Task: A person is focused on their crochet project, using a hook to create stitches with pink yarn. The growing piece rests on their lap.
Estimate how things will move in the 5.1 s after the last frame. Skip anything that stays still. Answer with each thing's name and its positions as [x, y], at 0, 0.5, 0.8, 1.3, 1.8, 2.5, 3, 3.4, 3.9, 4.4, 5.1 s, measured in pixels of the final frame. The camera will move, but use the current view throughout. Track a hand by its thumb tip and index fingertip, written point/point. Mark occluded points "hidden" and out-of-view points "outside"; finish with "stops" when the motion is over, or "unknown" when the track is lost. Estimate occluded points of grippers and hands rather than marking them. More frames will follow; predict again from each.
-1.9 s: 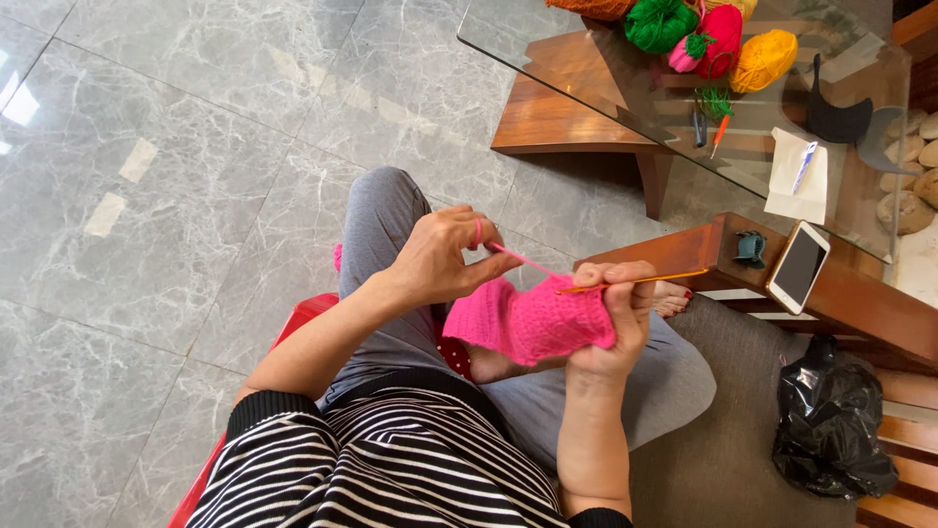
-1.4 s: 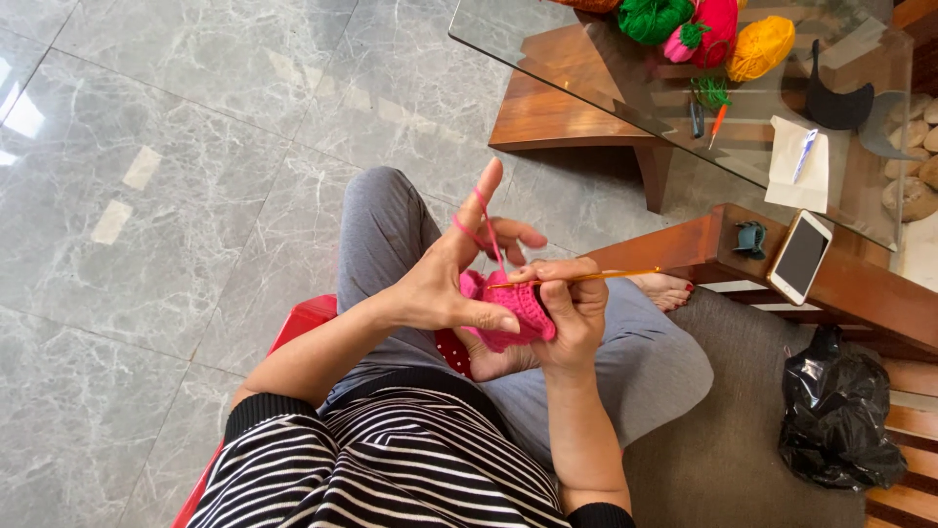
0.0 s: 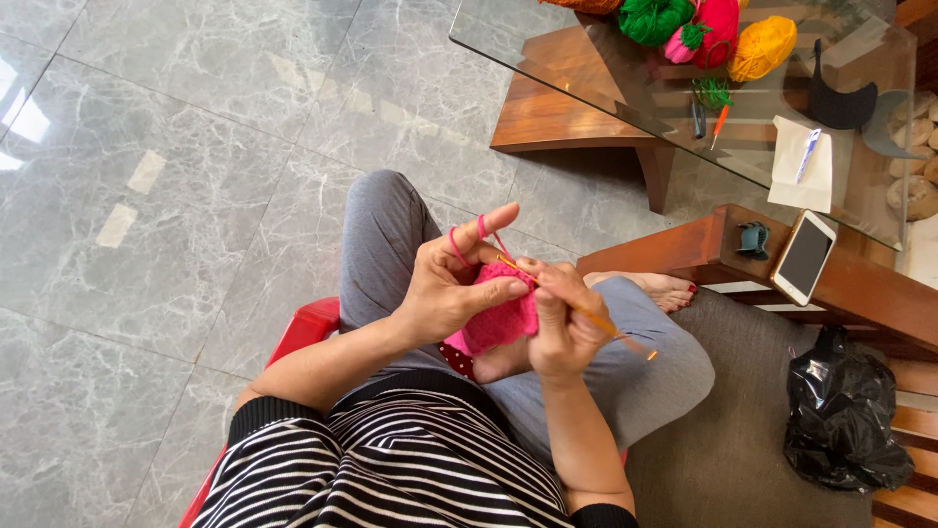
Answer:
pink crochet piece with yarn: [501, 311] [488, 316] [491, 312] [481, 319] [494, 324] [529, 326] [517, 332] [512, 340] [498, 321] [473, 301] [471, 319]
gold crochet hook: [576, 307] [554, 317] [586, 314] [601, 307] [594, 285] [611, 282] [589, 282] [576, 290] [577, 276] [532, 315] [589, 324]
left hand: [526, 295]/[512, 210] [519, 288]/[523, 215] [516, 288]/[524, 219] [513, 299]/[529, 258] [516, 297]/[524, 260] [518, 308]/[509, 297] [507, 271]/[522, 224] [499, 241]/[517, 205] [507, 304]/[503, 207] [508, 278]/[497, 206] [501, 294]/[511, 240]
right hand: [542, 288]/[539, 280] [524, 291]/[522, 285] [555, 298]/[550, 288] [573, 302]/[568, 296] [576, 285]/[565, 282] [597, 290]/[590, 289] [574, 289]/[568, 290] [565, 299]/[558, 295] [555, 276]/[546, 271] [505, 277]/[513, 281] [557, 313]/[557, 304]

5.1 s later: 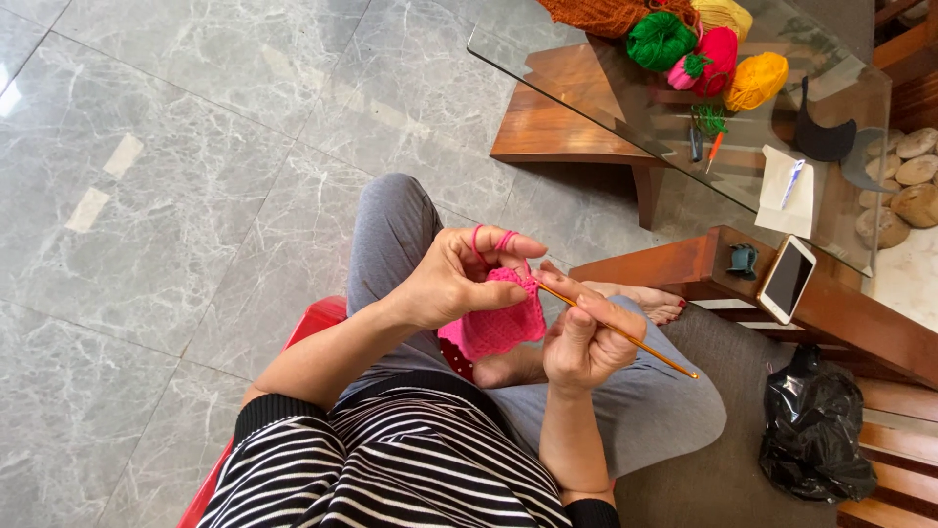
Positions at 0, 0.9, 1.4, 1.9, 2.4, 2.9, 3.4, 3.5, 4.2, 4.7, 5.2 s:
pink crochet piece with yarn: [497, 320] [484, 334] [508, 312] [542, 321] [533, 326] [533, 315] [517, 327] [516, 328] [501, 322] [502, 328] [498, 333]
gold crochet hook: [613, 329] [624, 332] [573, 305] [622, 287] [612, 302] [606, 306] [616, 290] [620, 291] [563, 344] [580, 334] [613, 317]
left hand: [526, 297]/[537, 246] [519, 311]/[516, 289] [534, 279]/[513, 207] [533, 296]/[538, 213] [549, 312]/[508, 185] [543, 311]/[536, 208] [535, 314]/[542, 218] [534, 309]/[541, 215] [536, 291]/[537, 219] [531, 311]/[536, 216] [523, 300]/[540, 238]
right hand: [583, 317]/[581, 309] [601, 328]/[598, 321] [548, 291]/[550, 290] [606, 280]/[600, 279] [579, 290]/[582, 287] [591, 302]/[589, 295] [609, 290]/[602, 288] [610, 292]/[604, 288] [539, 306]/[545, 304] [557, 318]/[560, 311] [603, 318]/[603, 316]

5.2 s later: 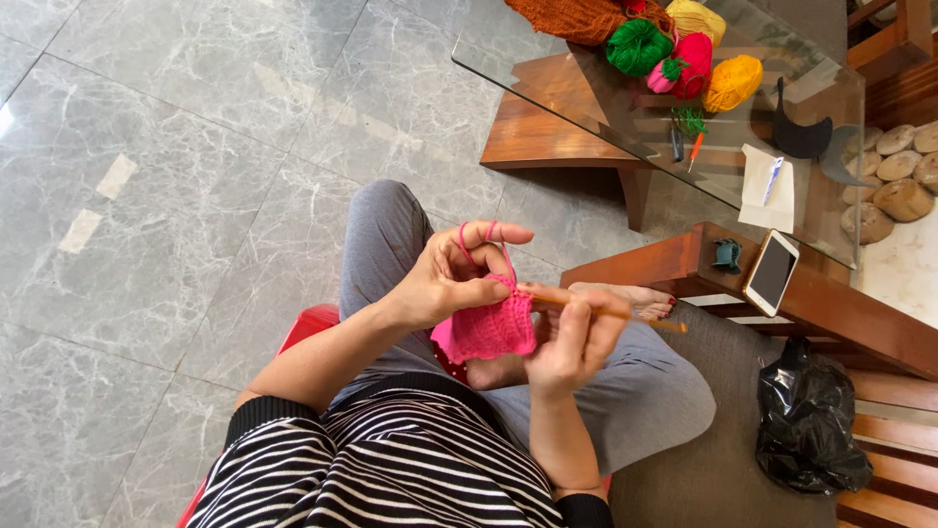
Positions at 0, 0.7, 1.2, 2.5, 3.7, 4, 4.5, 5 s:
pink crochet piece with yarn: [488, 326] [550, 365] [520, 346] [491, 319] [492, 329] [492, 323] [487, 326] [479, 334]
gold crochet hook: [599, 308] [662, 331] [590, 302] [533, 330] [564, 309] [541, 327] [592, 339] [615, 328]
left hand: [511, 293]/[525, 233] [520, 289]/[524, 270] [462, 308]/[492, 183] [525, 300]/[499, 192] [524, 308]/[529, 224] [527, 305]/[526, 221] [510, 298]/[524, 231] [508, 310]/[535, 263]
right hand: [590, 309]/[590, 308] [671, 340]/[657, 331] [576, 306]/[570, 306] [516, 298]/[524, 303] [543, 299]/[545, 296] [521, 301]/[529, 303] [565, 325]/[563, 315] [593, 322]/[593, 314]

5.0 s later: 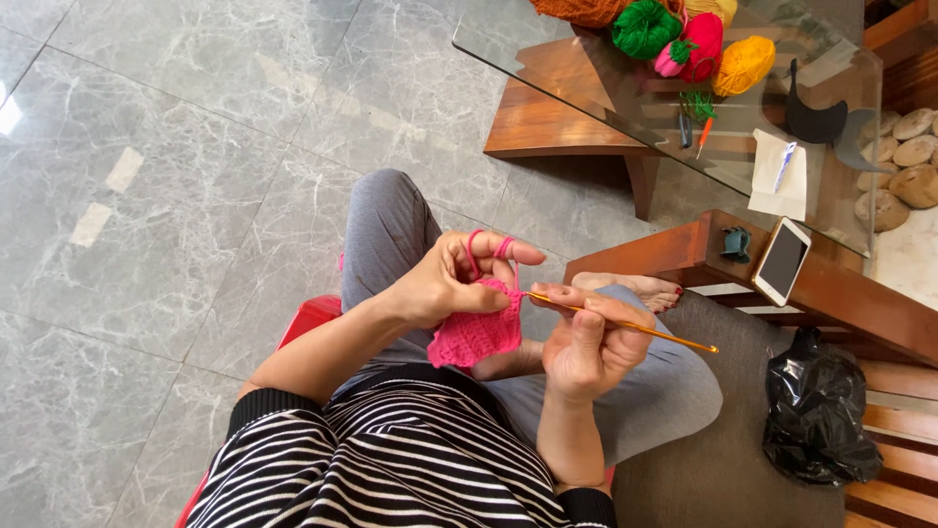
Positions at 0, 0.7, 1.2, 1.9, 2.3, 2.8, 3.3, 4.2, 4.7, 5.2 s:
pink crochet piece with yarn: [479, 327] [500, 307] [519, 304] [509, 316] [500, 306] [498, 311] [506, 304] stops
gold crochet hook: [619, 321] [581, 292] [589, 311] [591, 300] [605, 278] [607, 289] [595, 312] [602, 273] [608, 291] [592, 317]
left hand: [509, 303]/[537, 255] [521, 275]/[521, 219] [522, 300]/[531, 280] [531, 300]/[539, 231] [521, 288]/[531, 239] [521, 287]/[532, 245] [514, 276]/[526, 246] [521, 287]/[528, 241] [516, 280]/[523, 248] [516, 272]/[528, 255]
right hand: [596, 315]/[596, 307] [562, 285]/[559, 283] [574, 289]/[580, 283] [567, 281]/[568, 278] [595, 276]/[587, 273] [591, 285]/[587, 282] [560, 290]/[560, 289] [591, 269]/[588, 269] [584, 283]/[583, 280] [556, 294]/[556, 288]

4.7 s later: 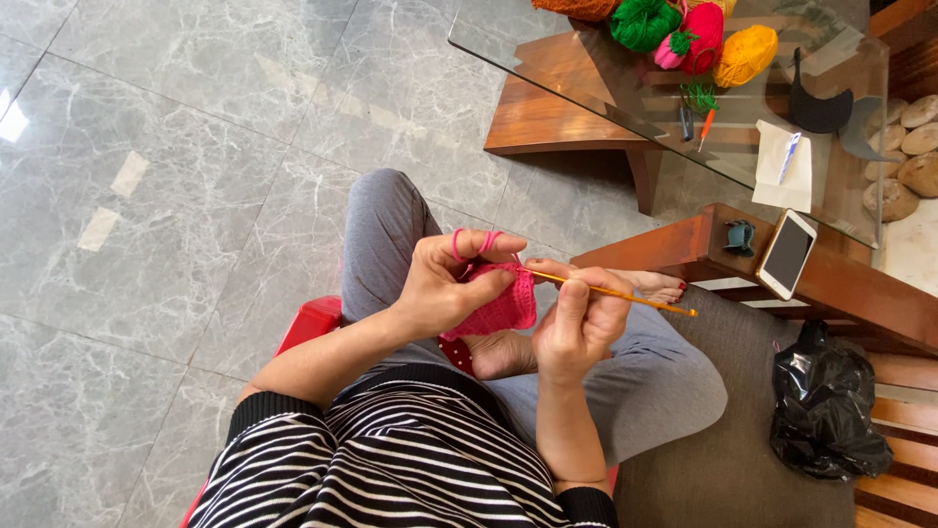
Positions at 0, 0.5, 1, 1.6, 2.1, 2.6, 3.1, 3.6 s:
gold crochet hook: [605, 290] [589, 317] [543, 335] [549, 324] [536, 321] [554, 303] [549, 299] [594, 318]
left hand: [514, 280]/[519, 248] [513, 272]/[525, 255] [521, 273]/[526, 243] [516, 272]/[515, 234] [513, 266]/[510, 230] [510, 270]/[507, 218] [515, 267]/[513, 210] [509, 274]/[509, 258]
right hand: [581, 282]/[581, 280] [552, 294]/[552, 289] [522, 296]/[528, 291] [524, 292]/[531, 285] [515, 290]/[519, 285] [530, 288]/[533, 280] [529, 281]/[531, 276] [574, 307]/[578, 305]

